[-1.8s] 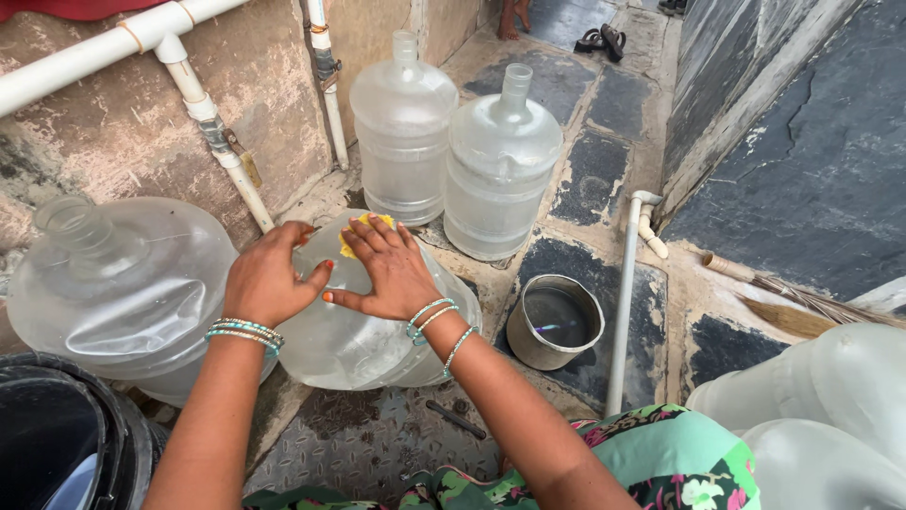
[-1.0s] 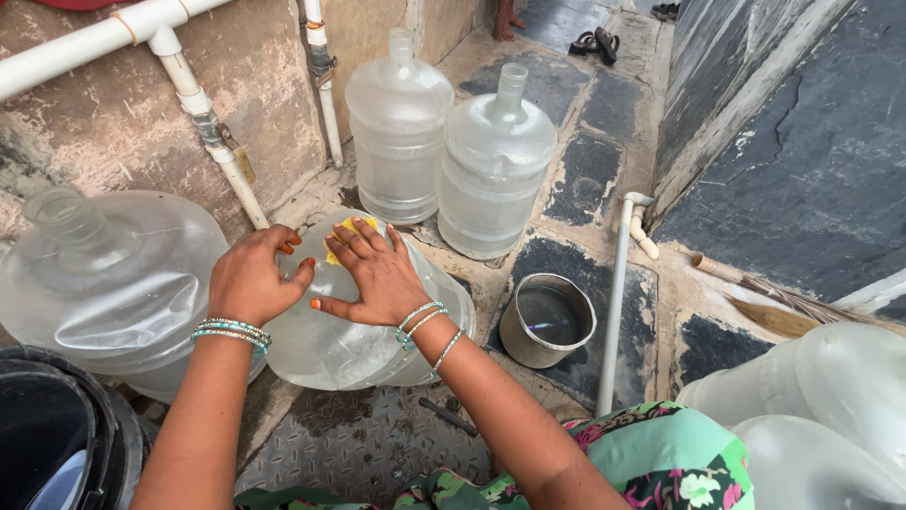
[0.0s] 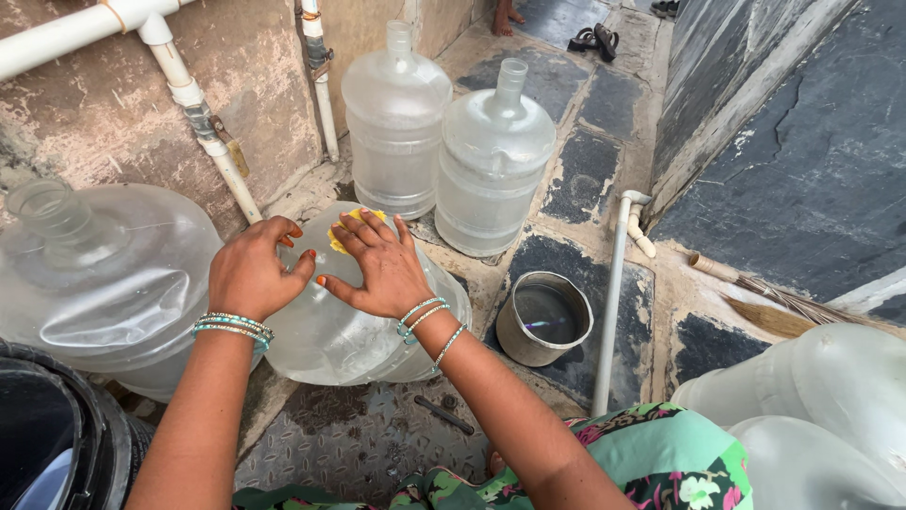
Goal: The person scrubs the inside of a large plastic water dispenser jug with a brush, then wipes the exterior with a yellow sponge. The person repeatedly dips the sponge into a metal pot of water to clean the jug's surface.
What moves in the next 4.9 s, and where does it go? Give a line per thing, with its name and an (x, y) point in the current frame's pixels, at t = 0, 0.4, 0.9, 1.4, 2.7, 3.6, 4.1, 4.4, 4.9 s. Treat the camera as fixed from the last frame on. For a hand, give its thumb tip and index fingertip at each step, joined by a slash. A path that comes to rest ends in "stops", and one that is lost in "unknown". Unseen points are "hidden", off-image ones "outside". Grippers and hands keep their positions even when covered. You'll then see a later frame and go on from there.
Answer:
large clear plastic water jug: (361, 309) (361, 307) (364, 298) (359, 301) (366, 299) (355, 290) (351, 290) (341, 287) (339, 302)
yellow sponge: (354, 228) (361, 221) (373, 216) (367, 219) (359, 233) (393, 280) (392, 273) (377, 338) (408, 287)
left hand: (309, 258)/(295, 237) (311, 259)/(300, 237) (325, 274)/(319, 241) (319, 279)/(310, 242) (323, 259)/(310, 247) (308, 251)/(299, 250) (302, 266)/(298, 257) (279, 250)/(256, 254) (268, 254)/(244, 249)
right hand: (323, 284)/(337, 232) (332, 273)/(345, 221) (358, 257)/(359, 212) (349, 263)/(352, 216) (329, 292)/(338, 231) (355, 343)/(371, 279) (374, 324)/(381, 269) (329, 400)/(369, 321) (404, 307)/(410, 271)

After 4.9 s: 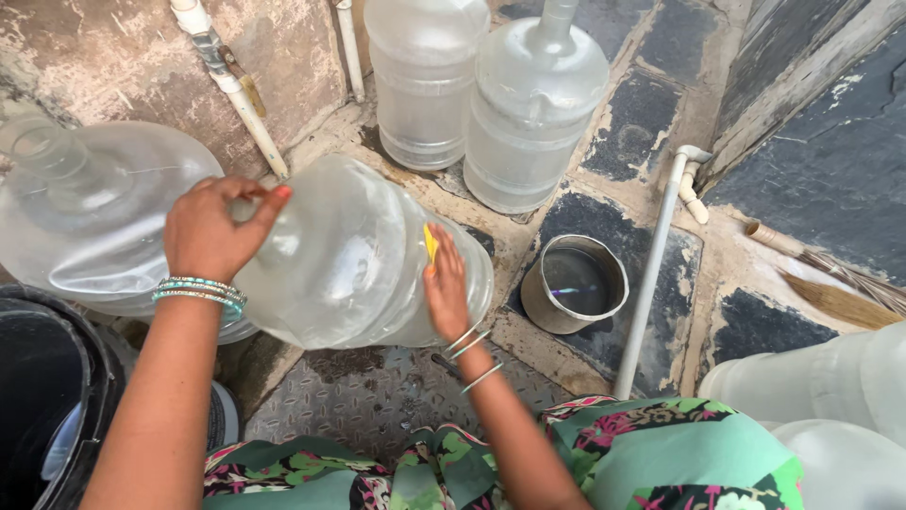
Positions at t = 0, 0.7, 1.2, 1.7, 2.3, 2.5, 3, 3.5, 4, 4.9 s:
large clear plastic water jug: (357, 255) (359, 270) (354, 272) (361, 268) (362, 271) (357, 271) (365, 264) (363, 272) (361, 264) (373, 274)
yellow sponge: (430, 242) (438, 242) (481, 272) (429, 246) (422, 247) (449, 250) (432, 256) (502, 298) (447, 271) (426, 246)
left hand: (282, 201)/(258, 195) (274, 219)/(271, 195) (270, 224)/(266, 215) (284, 214)/(280, 206) (282, 215)/(280, 204) (271, 222)/(272, 207) (280, 208)/(280, 198) (286, 215)/(288, 204) (262, 213)/(255, 204) (286, 230)/(280, 222)
right hand: (425, 265)/(434, 225) (436, 262)/(439, 225) (481, 276)/(481, 265) (436, 286)/(437, 238) (432, 299)/(428, 239) (457, 261)/(453, 242) (439, 284)/(442, 246) (512, 291)/(503, 289) (442, 289)/(452, 269) (427, 264)/(429, 228)

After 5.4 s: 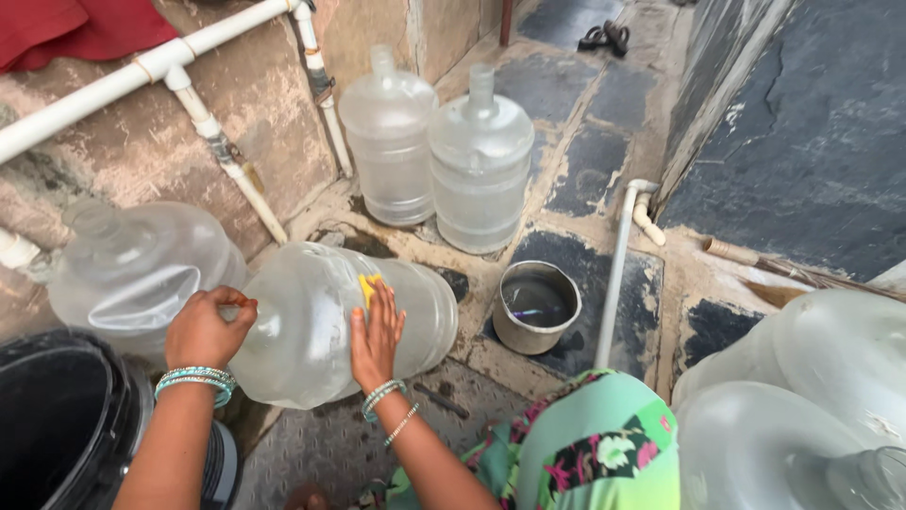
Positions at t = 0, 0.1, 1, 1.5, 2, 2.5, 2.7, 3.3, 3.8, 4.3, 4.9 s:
large clear plastic water jug: (331, 323) (334, 318) (351, 295) (358, 294) (356, 291) (346, 296) (344, 298) (340, 317) (335, 300) (335, 297) (343, 298)
yellow sponge: (369, 289) (376, 288) (491, 273) (537, 316) (440, 288) (453, 313) (474, 319) (477, 325) (361, 289) (395, 281) (467, 320)
left hand: (255, 304)/(244, 302) (259, 299)/(248, 295) (278, 258)/(270, 246) (301, 255)/(294, 244) (290, 253)/(278, 243) (268, 260)/(256, 252) (267, 260)/(256, 252) (253, 275)/(243, 276) (247, 257)/(227, 261) (256, 254)/(237, 239) (268, 248)/(246, 235)
right hand: (356, 304)/(377, 276) (362, 306)/(385, 277) (496, 261)/(494, 257) (527, 299)/(543, 303) (443, 285)/(441, 282) (448, 314)/(456, 297) (489, 307)/(464, 306) (501, 308)/(466, 309) (383, 321)/(382, 281) (406, 310)/(406, 280) (465, 317)/(468, 311)

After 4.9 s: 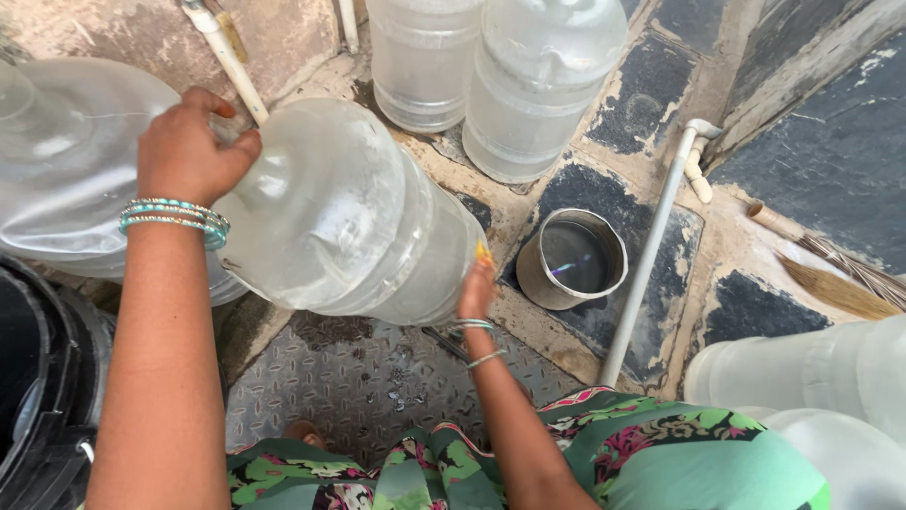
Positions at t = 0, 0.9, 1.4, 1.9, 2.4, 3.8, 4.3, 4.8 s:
large clear plastic water jug: (347, 215) (371, 203) (364, 192) (357, 192) (355, 206) (350, 201) (345, 224) (339, 226)
yellow sponge: (483, 254) (363, 228) (401, 229) (404, 215) (448, 216) (435, 244) (445, 242) (454, 240)
left hand: (256, 140)/(224, 117) (330, 132)/(298, 104) (305, 120)/(271, 105) (290, 129)/(259, 115) (290, 142)/(261, 127) (260, 144)/(239, 139) (260, 150)/(237, 148) (223, 147)/(206, 146)
right hand: (483, 252)/(484, 242) (322, 316)/(337, 238) (344, 302)/(393, 220) (367, 267)/(408, 203) (444, 239)/(458, 203) (437, 257)/(454, 227) (516, 282)/(453, 285) (449, 245)/(460, 221)

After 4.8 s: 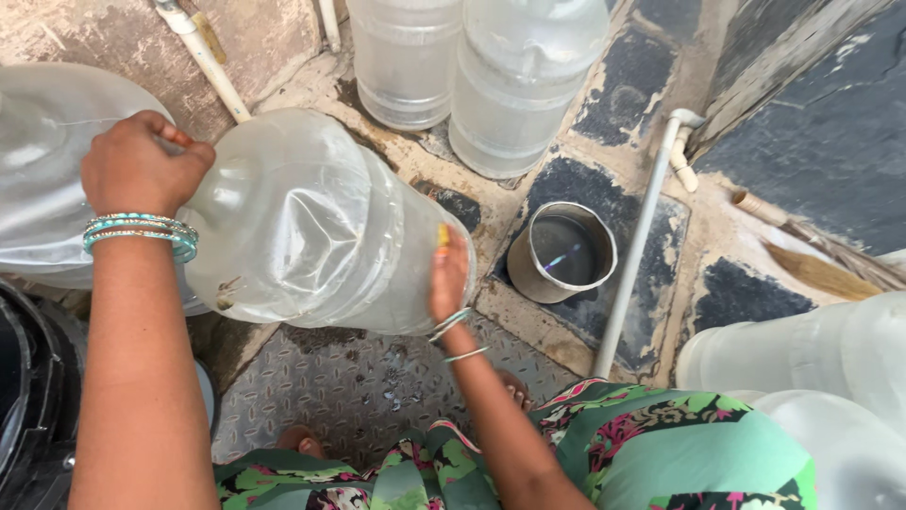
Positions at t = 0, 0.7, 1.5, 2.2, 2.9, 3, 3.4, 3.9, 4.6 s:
large clear plastic water jug: (326, 227) (324, 227) (331, 209) (340, 206) (344, 208) (339, 207) (350, 219) (377, 211) (384, 199)
yellow sponge: (443, 237) (480, 284) (370, 249) (395, 204) (377, 222) (366, 223) (382, 174) (382, 134) (342, 241)
left hand: (203, 150)/(185, 150) (204, 156)/(183, 155) (218, 139)/(178, 139) (245, 137)/(199, 123) (262, 128)/(225, 116) (253, 129)/(215, 117) (297, 147)/(269, 126) (351, 123)/(328, 102) (329, 105)/(317, 104)
right hand: (438, 242)/(448, 218) (507, 268)/(459, 267) (357, 295)/(389, 236) (384, 254)/(404, 191) (314, 287)/(378, 202) (301, 299)/(368, 207) (333, 264)/(364, 170) (342, 246)/(370, 142) (308, 321)/(316, 250)

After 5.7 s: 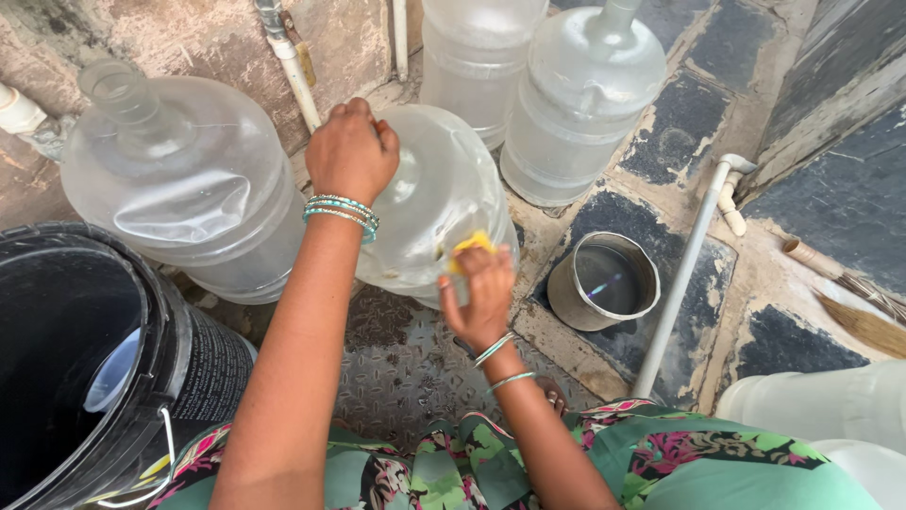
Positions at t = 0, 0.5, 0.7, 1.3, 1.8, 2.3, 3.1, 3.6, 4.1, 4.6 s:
large clear plastic water jug: (428, 210) (436, 214) (429, 212) (422, 212) (418, 226) (415, 220) (407, 226) (404, 235) (407, 227) (400, 233)
yellow sponge: (471, 252) (424, 274) (421, 294) (452, 271) (500, 225) (468, 247) (475, 230) (526, 295) (513, 307) hidden
left hand: (379, 125)/(367, 123) (397, 129)/(381, 126) (386, 126)/(369, 124) (362, 125)/(347, 122) (362, 154)/(353, 148) (341, 134)/(327, 135) (333, 150)/(323, 152) (340, 159)/(330, 160) (340, 143)/(335, 150) (328, 153)/(325, 157)
right hand: (443, 277)/(457, 255) (393, 312)/(405, 274) (395, 332)/(401, 294) (407, 315)/(459, 266) (517, 241)/(507, 217) (468, 287)/(483, 240) (491, 277)/(498, 223) (554, 280)/(523, 270) (527, 298)/(522, 285) (544, 307)/(496, 306)

